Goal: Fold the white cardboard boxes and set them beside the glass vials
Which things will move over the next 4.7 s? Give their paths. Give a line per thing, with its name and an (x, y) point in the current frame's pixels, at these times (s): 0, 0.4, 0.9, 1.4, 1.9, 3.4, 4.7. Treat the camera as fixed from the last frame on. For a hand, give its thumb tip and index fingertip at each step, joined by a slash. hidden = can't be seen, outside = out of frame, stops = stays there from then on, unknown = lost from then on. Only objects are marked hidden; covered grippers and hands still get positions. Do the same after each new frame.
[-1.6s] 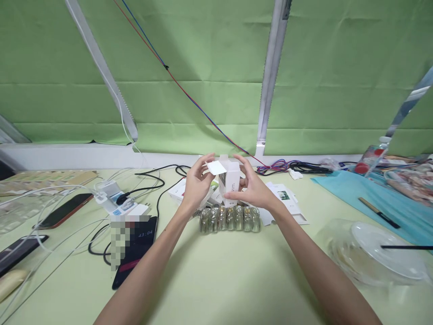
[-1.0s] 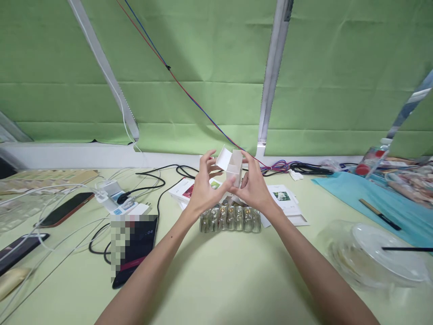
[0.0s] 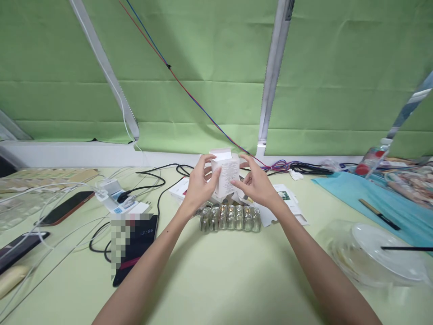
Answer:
white printed cardboard box: (226, 176) (223, 175) (223, 176) (224, 176) (225, 177) (226, 176) (197, 177)
plain white cardboard insert: (268, 208) (268, 208) (268, 208) (268, 208) (269, 205) (269, 208) (266, 198)
left hand: (222, 168)/(218, 160) (218, 166)/(212, 159) (218, 166)/(213, 159) (221, 170)/(214, 162) (222, 170)/(212, 158) (223, 171)/(219, 156) (198, 179)/(204, 180)
right hand: (232, 181)/(238, 157) (247, 179)/(245, 171) (253, 186)/(249, 188) (261, 193)/(254, 197) (267, 194)/(259, 188) (263, 196)/(263, 187) (268, 181)/(265, 175)

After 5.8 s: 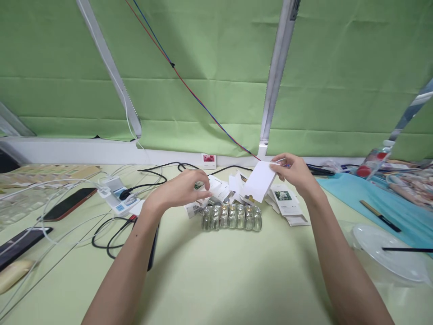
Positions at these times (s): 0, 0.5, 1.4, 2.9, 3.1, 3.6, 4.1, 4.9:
plain white cardboard insert: (260, 181) (248, 185) (248, 180) (241, 177) (243, 177) (242, 183) (242, 186) (243, 189)
left hand: (214, 192)/(209, 194) (235, 176)/(234, 167) (235, 176)/(234, 170) (237, 175)/(228, 173) (226, 160)/(226, 171) (228, 166)/(229, 173) (231, 169)/(232, 168) (235, 172)/(241, 164)
right hand: (270, 166)/(272, 164) (260, 167)/(261, 162) (273, 163)/(273, 170) (255, 166)/(256, 163) (255, 167)/(255, 163) (255, 170)/(253, 163) (257, 173)/(250, 162) (257, 175)/(248, 161)

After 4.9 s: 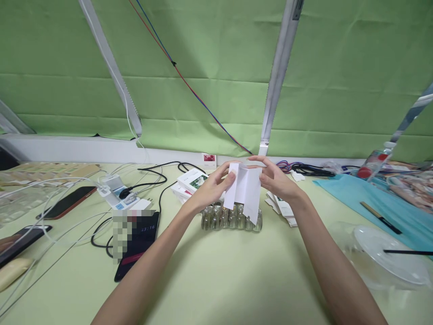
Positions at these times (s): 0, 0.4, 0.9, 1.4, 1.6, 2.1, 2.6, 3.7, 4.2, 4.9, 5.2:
left hand: (237, 172)/(242, 164) (240, 174)/(244, 164) (241, 176)/(244, 165) (243, 176)/(247, 167) (244, 176)/(248, 167) (246, 178)/(248, 168) (246, 181)/(248, 169) (247, 184)/(249, 169) (248, 185)/(249, 168) (250, 187)/(249, 166) (252, 194)/(251, 166)
right hand: (258, 175)/(249, 161) (257, 175)/(249, 161) (255, 176)/(248, 161) (252, 177)/(246, 161) (251, 177)/(245, 162) (247, 179)/(244, 162) (246, 180)/(245, 161) (244, 183)/(245, 161) (243, 182)/(244, 162) stops

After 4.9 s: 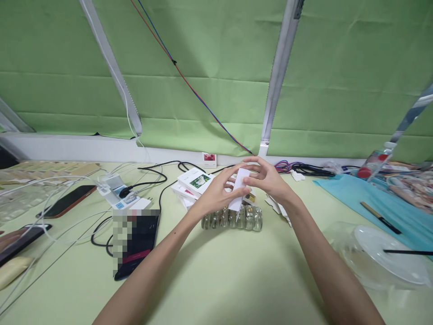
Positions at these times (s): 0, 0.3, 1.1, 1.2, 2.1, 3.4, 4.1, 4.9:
plain white cardboard insert: (239, 190) (239, 190) (238, 189) (238, 189) (246, 178) (244, 170) stops
left hand: (250, 187)/(250, 166) (252, 193)/(251, 166) (249, 191)/(250, 167) (249, 191)/(249, 166) (242, 176)/(235, 168) (243, 184)/(238, 174) stops
right hand: (242, 180)/(245, 163) (241, 182)/(245, 163) (244, 172)/(245, 162) (244, 172)/(244, 163) (257, 158)/(260, 158) (257, 156)/(263, 156) stops

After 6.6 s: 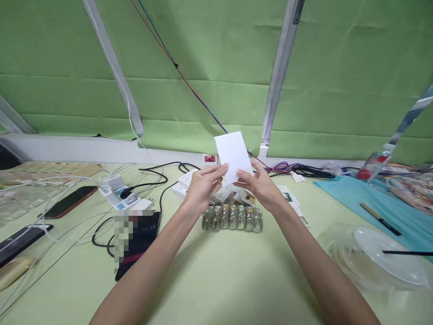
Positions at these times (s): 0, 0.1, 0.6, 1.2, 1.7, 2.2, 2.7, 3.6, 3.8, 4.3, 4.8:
plain white cardboard insert: (234, 157) (234, 156) (236, 155) (237, 160) (237, 162) (233, 167) (233, 167) (232, 160) (233, 160) (238, 157) (243, 157)
left hand: (233, 166)/(229, 169) (233, 166)/(230, 168) (235, 168)/(233, 168) (237, 169)/(234, 173) (226, 160)/(215, 165) (220, 157)/(214, 169) (218, 158)/(216, 169) (213, 157)/(214, 169) (215, 157)/(215, 170) (221, 160)/(217, 170) (212, 203)/(213, 182)
right hand: (237, 171)/(241, 162) (233, 175)/(238, 163) (231, 177)/(239, 164) (231, 179)/(237, 166) (234, 181)/(237, 166) (232, 190)/(234, 172) (234, 189)/(235, 170) (233, 174)/(237, 167) (234, 173)/(239, 166) (240, 170)/(245, 163) (245, 168)/(250, 164)

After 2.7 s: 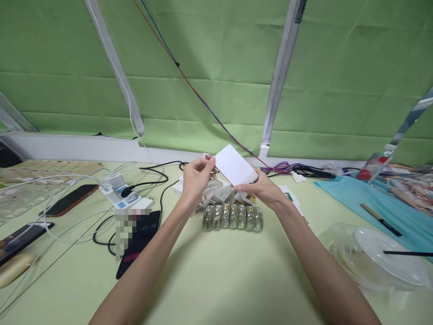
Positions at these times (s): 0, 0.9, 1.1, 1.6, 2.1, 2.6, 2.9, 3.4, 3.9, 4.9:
white printed cardboard box: (197, 180) (197, 180) (197, 180) (197, 180) (197, 180) (200, 182) (205, 184) (207, 169) (214, 170) (214, 224)
plain white cardboard insert: (235, 166) (233, 159) (234, 159) (240, 157) (244, 157) (245, 156) (245, 156) (248, 152) (255, 147) (242, 179)
left hand: (220, 157)/(218, 169) (215, 156)/(216, 168) (217, 156)/(216, 169) (223, 160)/(219, 169) (213, 202)/(214, 181) (212, 183)/(214, 171) (204, 182)/(218, 165) (198, 166)/(210, 157) (211, 157)/(211, 152) (218, 196)/(223, 197)
right hand: (235, 188)/(236, 169) (234, 173)/(239, 166) (235, 172)/(240, 166) (242, 169)/(247, 163) (246, 168)/(251, 163) (246, 168)/(252, 163) (246, 168)/(252, 162) (251, 165)/(255, 158) (260, 162)/(263, 151) (258, 192)/(249, 170)

